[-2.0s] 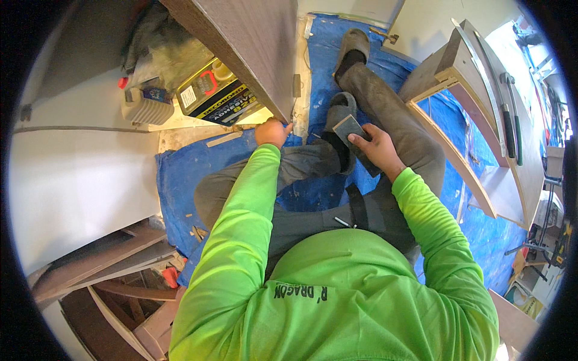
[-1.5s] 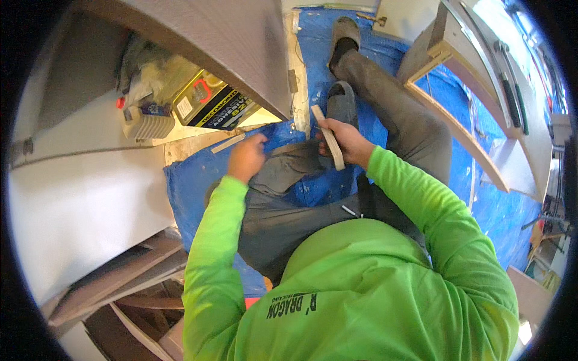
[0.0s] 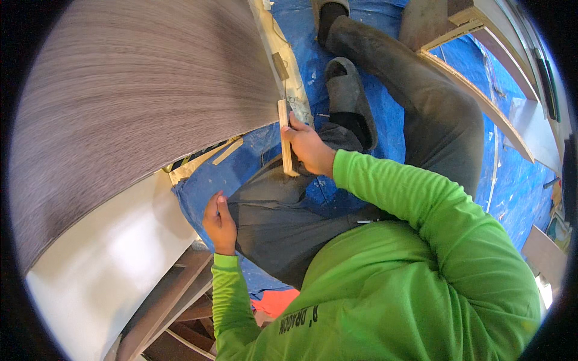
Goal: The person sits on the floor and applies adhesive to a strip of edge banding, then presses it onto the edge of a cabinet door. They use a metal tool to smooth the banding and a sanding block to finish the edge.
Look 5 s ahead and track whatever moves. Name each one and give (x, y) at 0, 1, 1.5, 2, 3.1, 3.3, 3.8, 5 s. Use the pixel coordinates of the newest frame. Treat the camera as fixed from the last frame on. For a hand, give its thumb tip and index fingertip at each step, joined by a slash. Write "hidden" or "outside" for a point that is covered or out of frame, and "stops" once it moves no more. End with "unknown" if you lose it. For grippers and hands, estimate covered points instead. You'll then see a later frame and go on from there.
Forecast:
plywood sanding block: (285, 137) (280, 137) (248, 163) (231, 181) (244, 282) (202, 299) (265, 150) (484, 207)
left hand: (220, 198)/(220, 193) (221, 197)/(220, 191) (221, 197)/(220, 191) (223, 197)/(219, 191) (282, 116)/(259, 125) (283, 123)/(265, 130) (257, 118)/(259, 128) (135, 205)/(71, 170)
right hand: (283, 127)/(287, 115) (272, 126)/(284, 113) (247, 149)/(266, 109) (238, 152)/(259, 109) (296, 145)/(298, 108) (273, 142)/(261, 106) (293, 124)/(290, 110) (466, 75)/(466, 62)

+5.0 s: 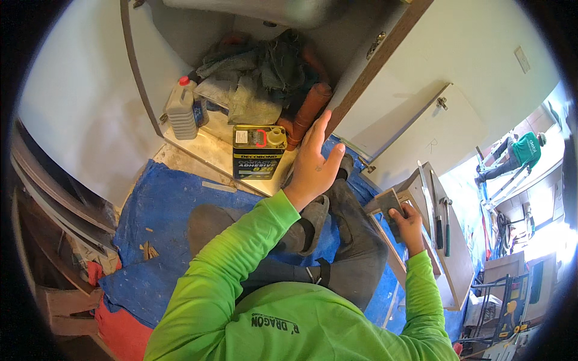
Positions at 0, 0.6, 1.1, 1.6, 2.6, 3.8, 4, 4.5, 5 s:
plywood sanding block: (392, 213) (472, 199) (459, 239) (453, 244) stops
black-handled metal file: (436, 209) (436, 209) (436, 209) (439, 205) (446, 202) (442, 199) (441, 200) (437, 204) (431, 210)
flat metal MaxSell blade: hidden hidden hidden hidden hidden hidden (436, 199) (398, 194) (361, 192)
left hand: (342, 144)/(327, 112) (321, 146)/(316, 121) (292, 181)/(289, 166) (285, 215)/(275, 219) (282, 217)/(272, 220) (287, 199)/(283, 187) (288, 196)/(283, 182) (320, 167)/(315, 142) (315, 170)/(315, 166)
right hand: (391, 211)/(394, 209) (464, 192)/(474, 190) (454, 240)/(459, 242) (434, 206)/(437, 208) (443, 222)/(444, 219) (436, 205)/(437, 209) (435, 201)/(435, 203) (399, 199)/(399, 189) (360, 186)/(351, 184)

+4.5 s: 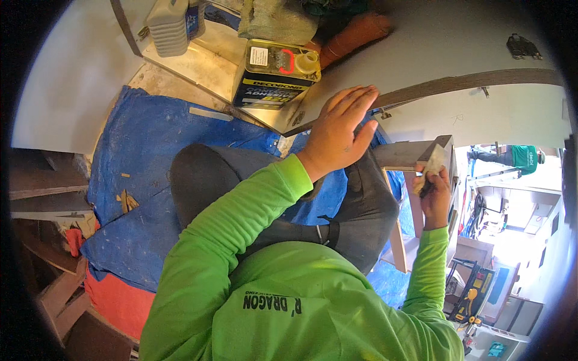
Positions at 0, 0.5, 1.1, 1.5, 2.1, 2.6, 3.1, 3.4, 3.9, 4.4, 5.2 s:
flat metal MaxSell blade: (430, 169) (418, 174) (367, 119) (368, 108) (380, 107) (380, 105) (378, 99) (380, 99) stops
left hand: (372, 123)/(375, 90) (376, 134)/(374, 127) (341, 154)/(355, 110) (342, 131)/(357, 96) (356, 127)/(374, 96) (356, 124)/(373, 95) (356, 118)/(372, 91) (361, 118)/(376, 89) (364, 116)/(375, 91) (366, 121)/(379, 91) (365, 116)/(379, 86)
right hand: (430, 175)/(432, 163) (421, 168)/(406, 158) (360, 118)/(353, 135) (359, 107)/(358, 130) (369, 110)/(366, 135) (368, 107)/(363, 130) (370, 101)/(364, 124) (376, 102)/(366, 123) (379, 101)/(368, 120) (383, 107)/(371, 125) (385, 104)/(375, 122)

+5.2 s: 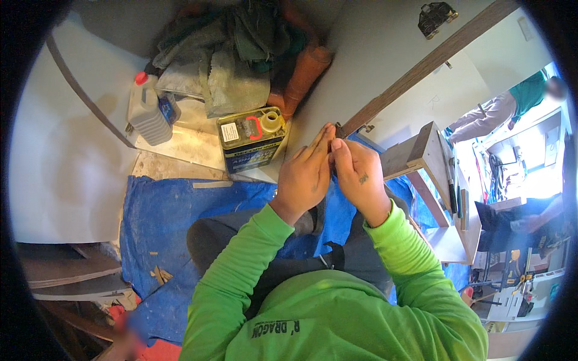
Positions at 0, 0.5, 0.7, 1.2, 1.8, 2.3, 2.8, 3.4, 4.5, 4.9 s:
flat metal MaxSell blade: (337, 134) (338, 133) (337, 132) (339, 127) (340, 133) (338, 134) (339, 132) (340, 125) (344, 126) (347, 119)
left hand: (327, 156)/(329, 126) (329, 159)/(329, 127) (330, 158)/(329, 128) (329, 150)/(329, 121) (331, 156)/(330, 126) (327, 160)/(328, 129) (332, 155)/(330, 127) (330, 147)/(330, 121) (335, 152)/(336, 121) (335, 145)/(339, 115)
right hand: (337, 141)/(337, 159) (338, 139)/(338, 156) (339, 138)/(338, 155) (338, 130)/(339, 148) (340, 138)/(341, 156) (338, 141)/(340, 157) (340, 136)/(340, 153) (340, 129)/(341, 149) (347, 131)/(348, 149) (348, 126)/(350, 144)

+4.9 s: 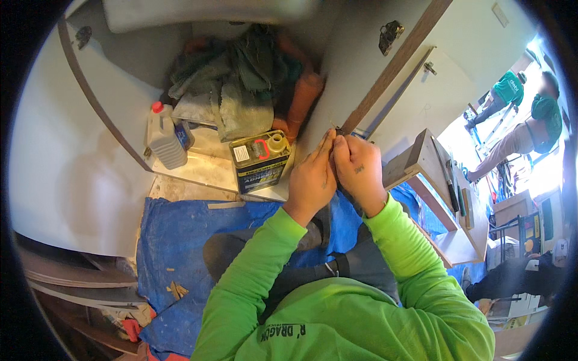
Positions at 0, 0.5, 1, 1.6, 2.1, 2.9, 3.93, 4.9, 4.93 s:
flat metal MaxSell blade: (337, 133) (338, 129) (340, 123) (341, 119) (344, 117) (349, 116) (352, 211) (407, 211) (408, 210)
left hand: (329, 156)/(330, 130) (331, 152)/(331, 127) (333, 147)/(334, 123) (336, 145)/(335, 116) (337, 142)/(336, 113) (343, 142)/(341, 111) (348, 206)/(338, 176) (356, 153)/(342, 119) (350, 157)/(337, 125)
right hand: (338, 138)/(342, 153) (339, 133)/(342, 148) (341, 127)/(343, 143) (341, 123)/(344, 139) (344, 121)/(345, 135) (348, 119)/(349, 135) (346, 233)/(340, 222) (405, 212)/(405, 211) (405, 212)/(405, 210)

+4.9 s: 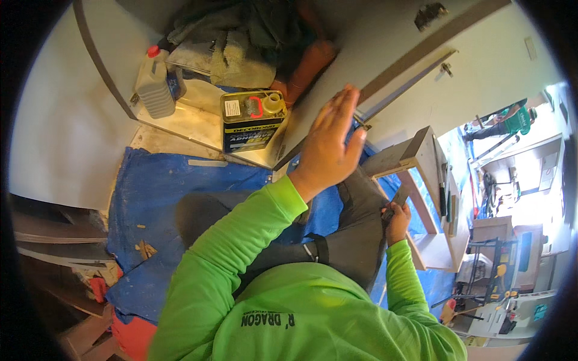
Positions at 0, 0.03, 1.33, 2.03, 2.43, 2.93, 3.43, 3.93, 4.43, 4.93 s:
flat metal MaxSell blade: (396, 203) (396, 202) (420, 223) (351, 193) (337, 196) (321, 190) (307, 183) (300, 171) (263, 160) (270, 143)
left hand: (363, 128)/(356, 88) (355, 131)/(348, 94) (283, 193)/(274, 198) (292, 181)/(286, 194) (308, 191)/(304, 188) (318, 211)/(318, 181) (306, 191)/(305, 184) (299, 178)/(298, 176) (270, 161)/(271, 163) (268, 149)/(274, 149)
right hand: (393, 204)/(393, 202) (393, 204)/(393, 202) (421, 216)/(422, 212) (336, 187)/(336, 192) (326, 190)/(325, 190) (324, 175)/(311, 175) (382, 179)/(383, 185) (345, 217)/(358, 219) (315, 208)/(314, 203) (332, 147)/(332, 138)

